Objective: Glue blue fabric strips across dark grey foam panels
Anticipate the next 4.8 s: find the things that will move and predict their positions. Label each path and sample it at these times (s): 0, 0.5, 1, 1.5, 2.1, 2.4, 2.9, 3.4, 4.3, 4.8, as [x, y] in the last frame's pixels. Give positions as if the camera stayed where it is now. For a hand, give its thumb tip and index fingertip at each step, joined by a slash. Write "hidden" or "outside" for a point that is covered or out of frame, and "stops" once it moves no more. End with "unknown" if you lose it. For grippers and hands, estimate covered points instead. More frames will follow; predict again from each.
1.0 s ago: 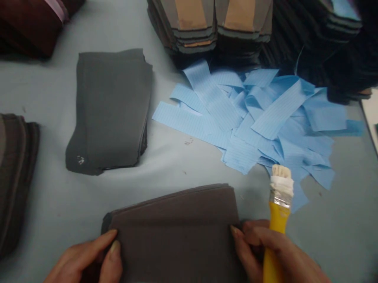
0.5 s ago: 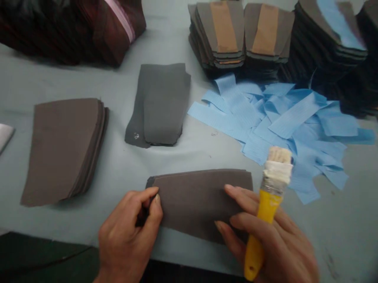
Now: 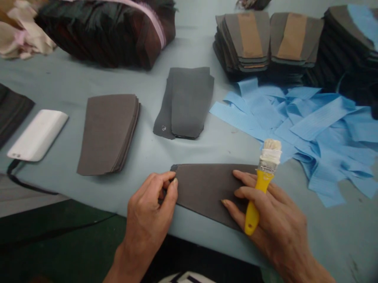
yellow-handled glue brush: [262, 185] [262, 184] [264, 185] [268, 182] [235, 175] [267, 178] [258, 186] [266, 180] [269, 184] [245, 188]
dark grey foam panel: [211, 193] [214, 194] [219, 194] [221, 193] [216, 187] [220, 191] [221, 190] [221, 188] [221, 194] [221, 194]
left hand: [172, 180]/[176, 176] [183, 193]/[190, 182] [221, 195]/[216, 167] [216, 192]/[212, 164] [212, 191]/[210, 164] [214, 190]/[211, 163] [215, 191]/[211, 163] [225, 207]/[211, 163] [251, 187]/[238, 159] [263, 199]/[240, 161]
right hand: [227, 195]/[236, 196] [226, 196]/[236, 197] [229, 193]/[236, 196] [244, 192]/[240, 197] [213, 193]/[214, 184] [237, 191]/[241, 182] [219, 215]/[232, 195] [226, 218]/[240, 187] [229, 223]/[240, 187] unknown

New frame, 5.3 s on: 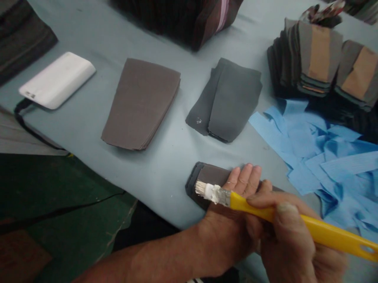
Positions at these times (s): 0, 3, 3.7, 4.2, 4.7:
yellow-handled glue brush: [266, 211] hidden hidden [293, 195] outside
left hand: [269, 212]/[269, 180] [274, 220]/[263, 185] unknown

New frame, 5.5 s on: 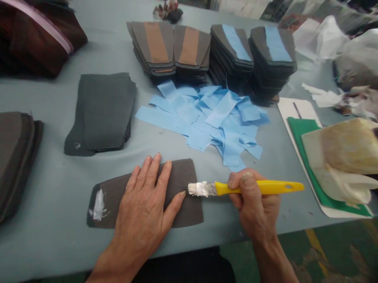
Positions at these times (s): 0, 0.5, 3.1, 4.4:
yellow-handled glue brush: [242, 188] [245, 193] [189, 95] [185, 101]
right hand: [243, 170]/[231, 190] [238, 177]/[228, 193] [174, 106]/[178, 97] [171, 113]/[174, 102]

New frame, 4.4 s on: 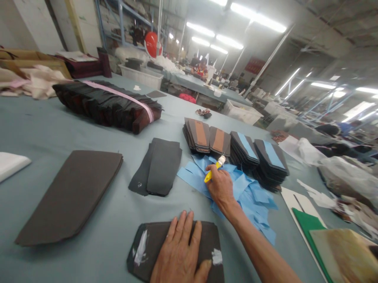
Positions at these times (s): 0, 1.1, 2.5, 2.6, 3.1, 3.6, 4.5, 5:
yellow-handled glue brush: [214, 169] [292, 218] outside outside outside outside outside outside
blue fabric strip: hidden [226, 219] outside outside outside outside outside outside
left hand: [210, 259]/[201, 222] [255, 271]/[229, 219] outside outside outside outside outside outside
right hand: [202, 174]/[206, 167] [251, 217]/[254, 220] outside outside outside outside [296, 277]/outside outside

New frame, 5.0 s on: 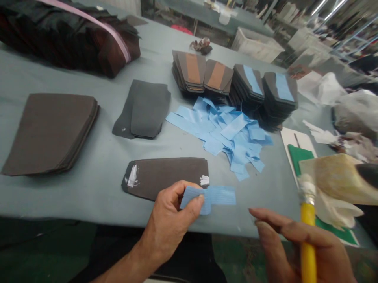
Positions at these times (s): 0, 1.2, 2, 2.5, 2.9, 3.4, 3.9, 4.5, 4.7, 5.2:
yellow-handled glue brush: [308, 232] [167, 161] [156, 160] [156, 161] [157, 161] [156, 160] stops
blue fabric strip: [208, 198] [147, 184] [141, 181] [142, 180] [143, 179] [141, 178] [144, 178] stops
left hand: [205, 197]/[202, 203] [141, 210]/[148, 198] [142, 210]/[149, 199] [142, 211]/[148, 200] [136, 210]/[143, 201] [125, 193]/[130, 185] [130, 181]/[137, 175] [130, 185]/[137, 179] stops
right hand: [256, 220]/[276, 234] [152, 174]/[154, 175] [143, 174]/[148, 171] [145, 172]/[147, 171] [145, 172]/[147, 171] [144, 172]/[146, 171] [144, 171]/[145, 171] stops

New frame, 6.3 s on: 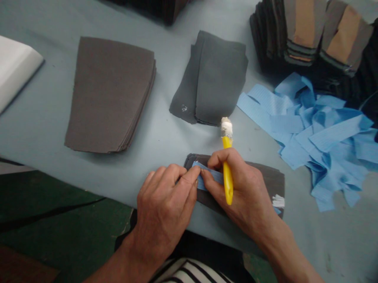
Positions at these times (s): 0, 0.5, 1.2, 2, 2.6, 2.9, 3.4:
yellow-handled glue brush: [227, 160] [227, 159] [290, 183] outside [331, 199] [328, 198] [342, 203]
blue fabric strip: [211, 178] [213, 179] [235, 188] [260, 191] [243, 186] [244, 186] [231, 183]
left hand: [191, 178]/[198, 169] [190, 177]/[198, 169] [192, 177]/[199, 165] [198, 175]/[194, 158] [196, 177]/[194, 159] stops
right hand: [207, 170]/[211, 171] [207, 171]/[210, 170] [260, 188]/[267, 192] [350, 193]/[372, 204] [294, 197]/[304, 202] [293, 196]/[302, 202] [303, 201]/[313, 207]

